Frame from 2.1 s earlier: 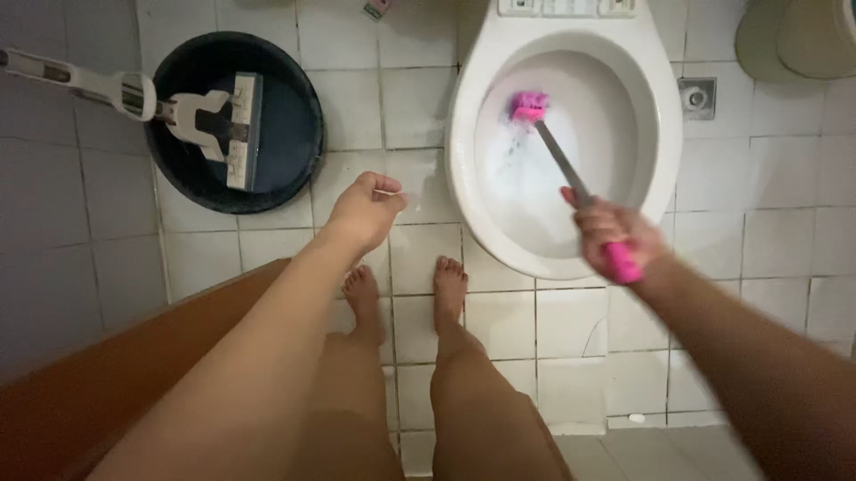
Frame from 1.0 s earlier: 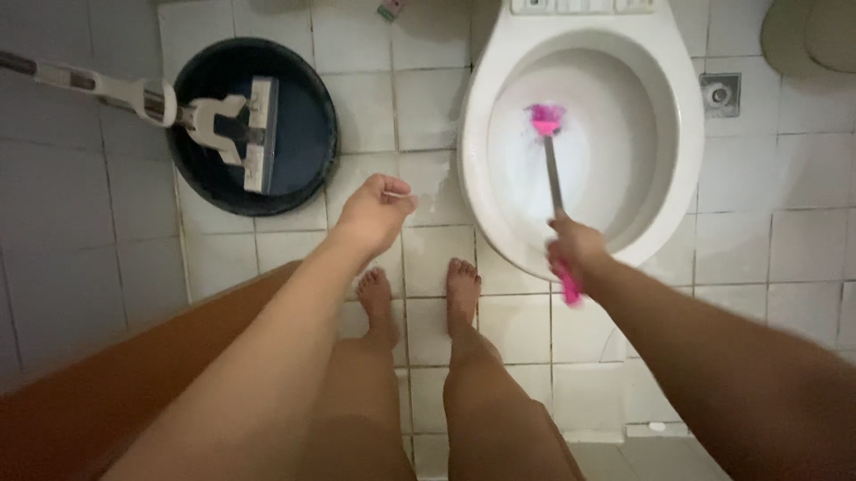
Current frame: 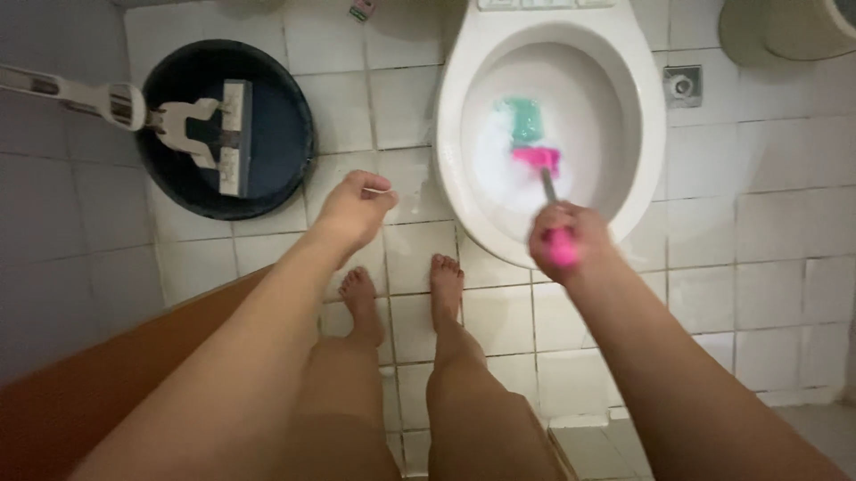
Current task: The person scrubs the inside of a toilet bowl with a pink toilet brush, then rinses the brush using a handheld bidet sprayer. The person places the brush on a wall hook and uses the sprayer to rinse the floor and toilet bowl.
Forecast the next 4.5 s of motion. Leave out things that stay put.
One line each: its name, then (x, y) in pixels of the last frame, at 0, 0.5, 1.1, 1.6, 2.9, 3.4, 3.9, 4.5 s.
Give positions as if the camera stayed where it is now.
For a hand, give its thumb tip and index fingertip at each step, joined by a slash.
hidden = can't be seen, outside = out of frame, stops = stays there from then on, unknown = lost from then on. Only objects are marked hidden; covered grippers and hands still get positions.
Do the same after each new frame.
pink toilet brush with grey shaft: (551, 198) (584, 189) (624, 125) (581, 132) (567, 192) (601, 170) (548, 180) (593, 150)
small clear plastic piece: (384, 195) (391, 198) (394, 192) (402, 198) (388, 196) (393, 190) (387, 180) (390, 192)
left hand: (395, 197)/(385, 188) (402, 203)/(392, 194) (405, 196)/(395, 189) (413, 201)/(400, 192) (395, 199)/(385, 190) (398, 193)/(387, 187) (397, 185)/(387, 174) (398, 195)/(388, 187)
right hand: (556, 204)/(556, 209) (589, 208)/(589, 207) (678, 136)/(654, 122) (609, 141)/(604, 140) (574, 197)/(565, 195) (608, 169)/(612, 183) (553, 180)/(551, 192) (602, 159)/(597, 154)

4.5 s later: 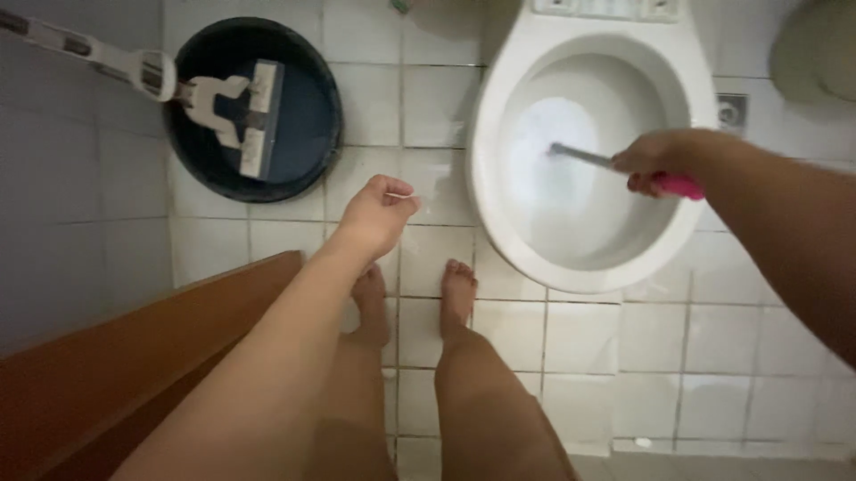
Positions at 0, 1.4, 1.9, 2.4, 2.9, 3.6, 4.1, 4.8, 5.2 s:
pink toilet brush with grey shaft: (613, 164) (652, 197) (552, 166) (517, 167) (551, 168) (590, 237) (533, 186) (678, 193) (665, 164)
small clear plastic piece: (407, 199) (408, 202) (388, 196) (392, 192) (387, 200) (400, 196) (407, 193) (410, 194) (414, 188)
left hand: (415, 202)/(405, 193) (411, 204)/(403, 197) (398, 201)/(388, 192) (399, 195)/(389, 185) (394, 204)/(385, 196) (410, 200)/(400, 191) (415, 196)/(406, 187) (419, 197)/(411, 190) (424, 189)/(413, 182)
right hand: (621, 173)/(616, 169) (687, 216)/(649, 189) (553, 182)/(557, 189) (506, 173)/(503, 183) (567, 172)/(561, 164) (592, 255)/(597, 241) (548, 191)/(539, 195) (714, 229)/(688, 196) (703, 197)/(682, 172)

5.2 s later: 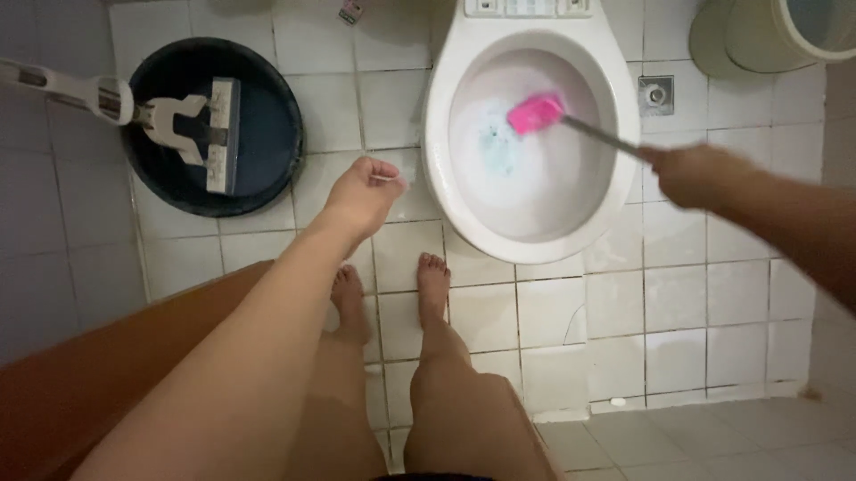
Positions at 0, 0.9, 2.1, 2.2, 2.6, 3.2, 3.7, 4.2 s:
pink toilet brush with grey shaft: (629, 148) (534, 144) (586, 201) (574, 214) (615, 139) (535, 200) (587, 169) (569, 137)
right hand: (664, 178)/(645, 156) (553, 155)/(553, 147) (617, 223)/(620, 247) (610, 226)/(613, 252) (659, 160)/(636, 143) (540, 214)/(540, 232) (608, 164)/(610, 185) (596, 121)/(572, 140)

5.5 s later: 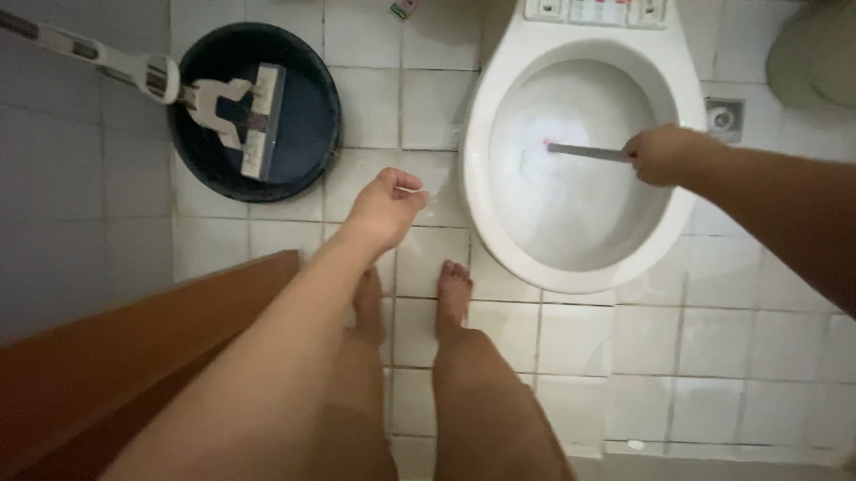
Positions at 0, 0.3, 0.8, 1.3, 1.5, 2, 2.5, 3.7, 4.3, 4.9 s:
pink toilet brush with grey shaft: (610, 155) (650, 189) (637, 208) (590, 179) (584, 181) (526, 199) (564, 210) (618, 199) (630, 203) (561, 288)
small clear plastic piece: (416, 194) (405, 193) (398, 191) (404, 187) (396, 194) (409, 183) (413, 197) (414, 202) (418, 194) (423, 194)
left hand: (426, 198)/(415, 188) (413, 198)/(404, 189) (410, 195)/(399, 186) (414, 191)/(405, 182) (403, 197)/(394, 186) (416, 189)/(407, 177) (423, 203)/(411, 191) (422, 207)/(413, 195) (429, 200)/(420, 188) (431, 201)/(424, 189)
right hand: (634, 167)/(626, 161) (664, 195)/(658, 190) (652, 217)/(645, 211) (588, 186)/(583, 184) (603, 187)/(597, 189) (508, 224)/(505, 224) (567, 260)/(574, 227) (637, 237)/(636, 219) (653, 235)/(644, 224) (577, 308)/(577, 307)

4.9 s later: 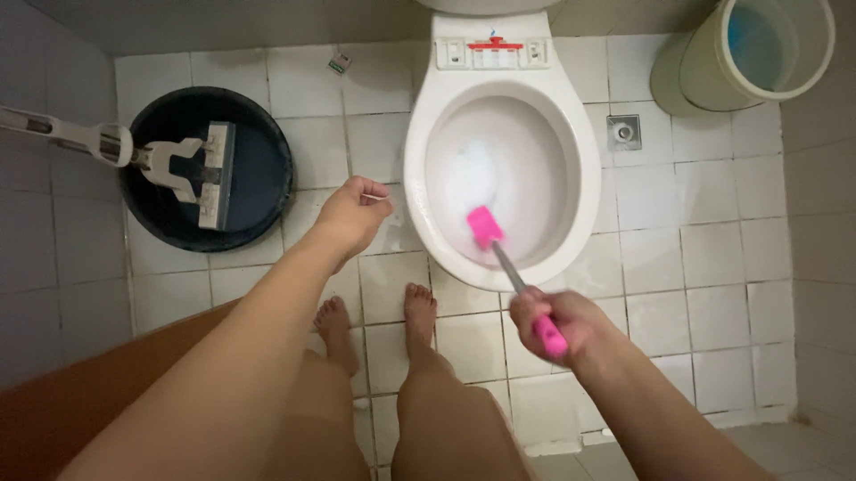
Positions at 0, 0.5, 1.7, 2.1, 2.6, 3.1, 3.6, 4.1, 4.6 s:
pink toilet brush with grey shaft: (515, 278) (477, 208) (497, 199) (596, 224) (534, 257) (520, 266) (564, 257) (535, 227) (545, 206)
small clear plastic piece: (383, 200) (376, 198) (380, 201) (375, 197) (372, 194) (354, 170) hidden hidden hidden
left hand: (390, 205)/(383, 196) (388, 204)/(378, 194) (388, 205)/(377, 195) (383, 200)/(373, 192) (380, 197)/(371, 190) (365, 172)/(358, 166) outside unknown
right hand: (531, 295)/(531, 293) (492, 216)/(491, 220) (518, 200)/(533, 213) (622, 233)/(612, 225) (554, 264)/(550, 265) (546, 282)/(552, 289) (577, 260)/(586, 281) (551, 228)/(551, 251) (561, 197)/(557, 218)

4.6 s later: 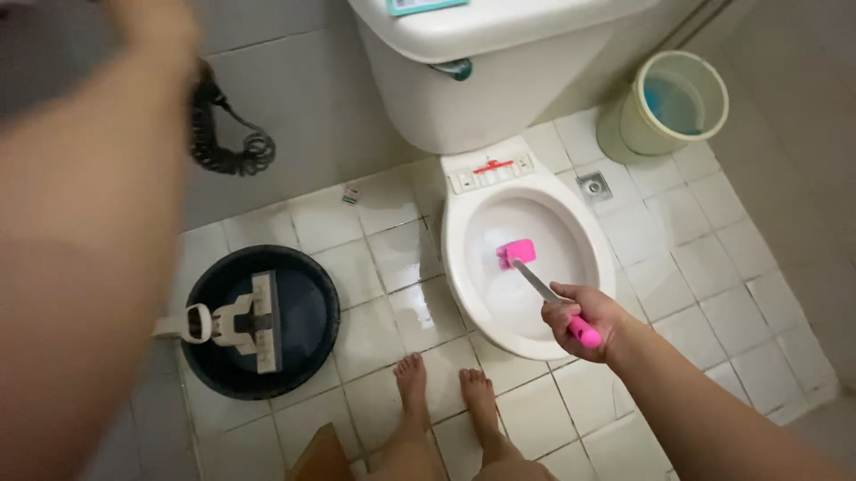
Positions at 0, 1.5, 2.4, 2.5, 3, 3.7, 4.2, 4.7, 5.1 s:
pink toilet brush with grey shaft: (547, 293) (562, 362) (580, 353) (590, 359) (618, 373) (613, 369) (618, 375) (614, 377) (617, 382)
handheld bidet sprayer with coiled hose: hidden (465, 285) (505, 295) (506, 292) (508, 294) (504, 288) (504, 283) stops
left hand: outside (473, 301)/(467, 293) (513, 311)/(503, 302) (513, 310)/(503, 301) (517, 311)/(505, 302) (515, 306)/(504, 296) (535, 298)/(500, 293) (514, 295)/(498, 290) (511, 292)/(500, 287)
right hand: (556, 283)/(560, 301) (584, 376)/(559, 378) (591, 357)/(580, 372) (599, 370)/(587, 382) (622, 388)/(621, 400) (628, 391)/(629, 400) (640, 401)/(642, 393) (635, 401)/(634, 411) (633, 410)/(640, 431)

